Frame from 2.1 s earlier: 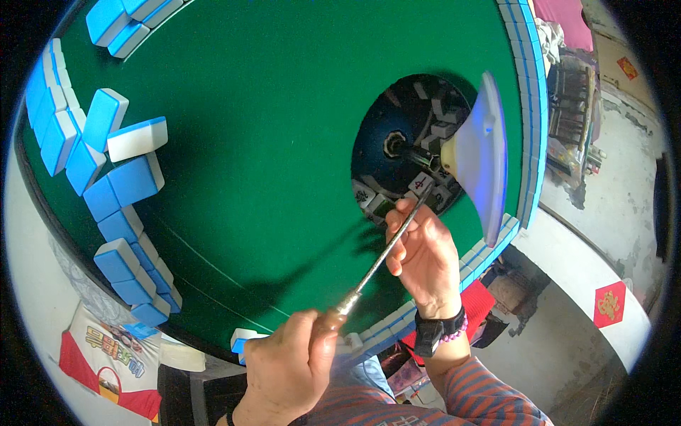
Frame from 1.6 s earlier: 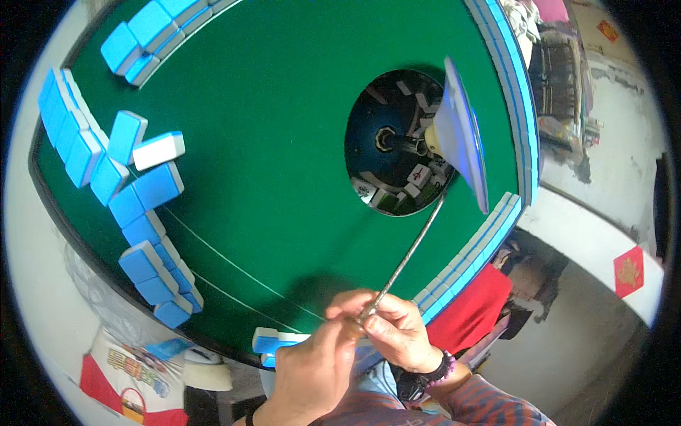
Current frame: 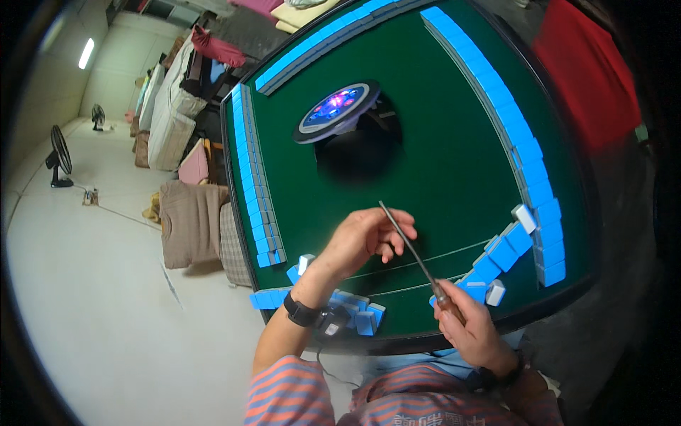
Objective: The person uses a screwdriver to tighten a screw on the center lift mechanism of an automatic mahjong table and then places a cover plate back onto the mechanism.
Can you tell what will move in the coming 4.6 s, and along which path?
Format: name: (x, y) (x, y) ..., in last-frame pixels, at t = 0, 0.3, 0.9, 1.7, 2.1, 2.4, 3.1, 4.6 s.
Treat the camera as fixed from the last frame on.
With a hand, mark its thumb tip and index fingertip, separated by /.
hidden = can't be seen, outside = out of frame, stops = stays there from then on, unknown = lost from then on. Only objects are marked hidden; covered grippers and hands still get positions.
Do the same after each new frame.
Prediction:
wooden-handled screwdriver: (437, 289) (424, 264) (395, 199) (396, 193) (394, 195) (396, 196) (397, 195) (370, 172)
left hand: (385, 206)/(408, 220) (378, 185)/(389, 193) (362, 143)/(375, 147) (365, 135)/(380, 138) (368, 136)/(384, 140) (370, 136)/(385, 141) (370, 137)/(386, 141) (361, 130)/(363, 128)
right hand: (440, 315)/(436, 284) (431, 306)/(437, 268) (401, 244)/(408, 218) (397, 232)/(414, 210) (396, 237)/(402, 213) (398, 238)/(403, 213) (398, 238)/(405, 213) (380, 202)/(383, 181)

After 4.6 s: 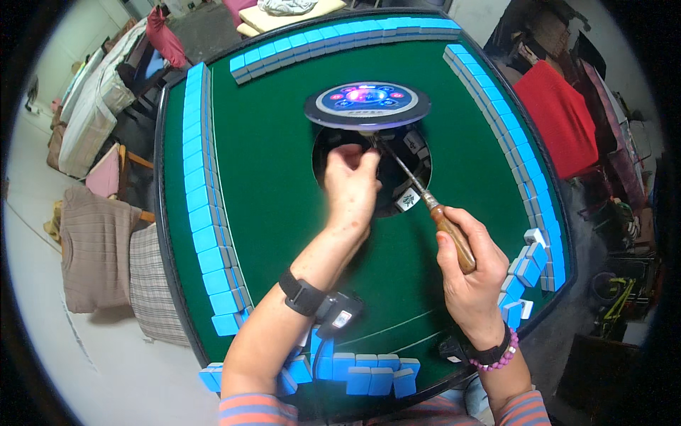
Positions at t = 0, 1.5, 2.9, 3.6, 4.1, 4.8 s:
wooden-handled screwdriver: (429, 199) (446, 221) (445, 221) (451, 220) stops
round illuminated control panel cover: (367, 102) (373, 114) stops
left hand: (374, 150)/(368, 149) (313, 109)/(357, 111) (318, 111)/(353, 109) stops
right hand: (441, 236)/(451, 210) (457, 251)/(459, 226) (454, 250)/(468, 226) (460, 243)/(478, 221) (463, 246)/(482, 225) (465, 247)/(482, 223)

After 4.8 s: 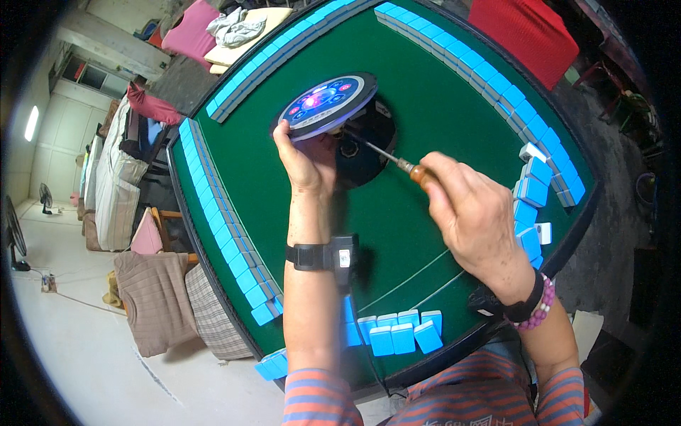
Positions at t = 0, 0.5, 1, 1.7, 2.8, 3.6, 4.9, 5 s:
wooden-handled screwdriver: (405, 166) (408, 161) (412, 163) (409, 160) (408, 159) (403, 160) (442, 228) (447, 232)
right hand: (431, 185)/(436, 156) (434, 188)/(441, 151) (435, 189)/(444, 152) (438, 187)/(446, 142) (438, 190)/(445, 147) (431, 190)/(439, 151) (461, 254)/(473, 237) (462, 250)/(473, 230)

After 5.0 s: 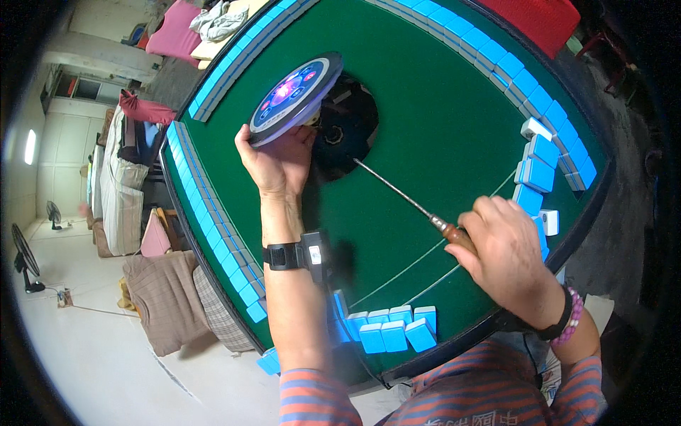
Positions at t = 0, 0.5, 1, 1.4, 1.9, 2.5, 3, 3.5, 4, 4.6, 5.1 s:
round illuminated control panel cover: (294, 96) (300, 100) (299, 122) (295, 125) (296, 140) (293, 144) (291, 148) (320, 112) (310, 114) stops
left hand: (244, 123)/(281, 98) (251, 125)/(278, 93) (254, 125)/(279, 99) (260, 118)/(292, 95) (251, 125)/(278, 102) (261, 123)/(296, 99) (258, 127)/(285, 104) (263, 125)/(283, 112) (256, 125)/(277, 116) (261, 125)/(280, 114) (262, 121)/(284, 113)
right hand: (455, 244)/(467, 222) (332, 66)/(338, 84) (338, 74)/(339, 89) (336, 77)/(341, 92) (332, 81)/(337, 96) (316, 61)/(322, 77) (318, 66)/(325, 86) (325, 74)/(330, 85) (309, 75)/(320, 78) (311, 71)/(323, 75) (321, 73)/(334, 74)

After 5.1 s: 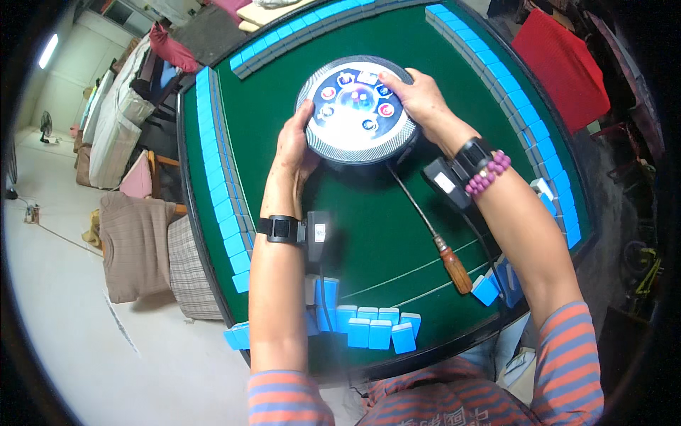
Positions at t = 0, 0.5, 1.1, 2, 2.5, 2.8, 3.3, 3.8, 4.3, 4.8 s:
wooden-handled screwdriver: (441, 244) (441, 244) (484, 329) (547, 285) (403, 89) (378, 70) (411, 78) (420, 95) (485, 133) (543, 297)
round illuminated control panel cover: (360, 108) (345, 101) (323, 90) (301, 88) (342, 108) (314, 107) (350, 106) (355, 108) (354, 97) (346, 92)
left hand: (311, 98)/(330, 98) (290, 114)/(305, 118) (300, 140)/(282, 144) (257, 99)/(279, 111) (274, 113)/(295, 110) (287, 114)/(306, 108) (308, 114)/(328, 107) (314, 112)/(333, 103) (316, 119)/(329, 117) (317, 120)/(325, 127)
right hand: (381, 76)/(388, 81) (416, 204)/(433, 193) (477, 325)/(483, 313) (537, 295)/(539, 279) (357, 97)/(367, 101) (367, 87)/(367, 86) (381, 88)/(387, 95) (390, 97)/(396, 105) (462, 132)/(453, 132) (528, 293)/(522, 284)

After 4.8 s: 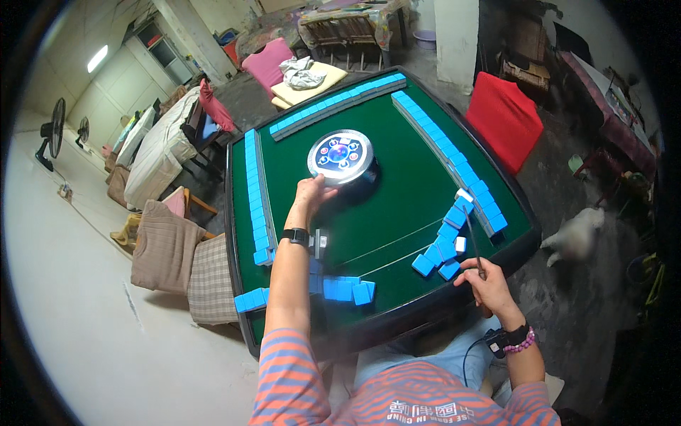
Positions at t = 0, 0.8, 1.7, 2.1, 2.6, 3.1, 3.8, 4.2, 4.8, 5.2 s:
wooden-handled screwdriver: (481, 272) (462, 290) (549, 215) (588, 234) (532, 207) (491, 312) (491, 307) (509, 303) (515, 293) (512, 293)
left hand: (319, 171)/(325, 178) (322, 170)/(324, 178) (351, 188)/(341, 181) (579, 223)/(572, 233) (512, 192)/(528, 201) (487, 306)/(505, 310) (491, 296)/(505, 296) (506, 293)/(520, 292) (514, 282)/(527, 282) (513, 280)/(526, 280)
right hand: (466, 270)/(462, 266) (449, 291)/(444, 288) (538, 216)/(531, 217) (584, 246)/(574, 224) (569, 181)/(553, 171) (405, 154)/(394, 148) (360, 165)/(327, 159) (392, 158)/(368, 149) (417, 176)/(401, 170) (399, 191)/(376, 179)

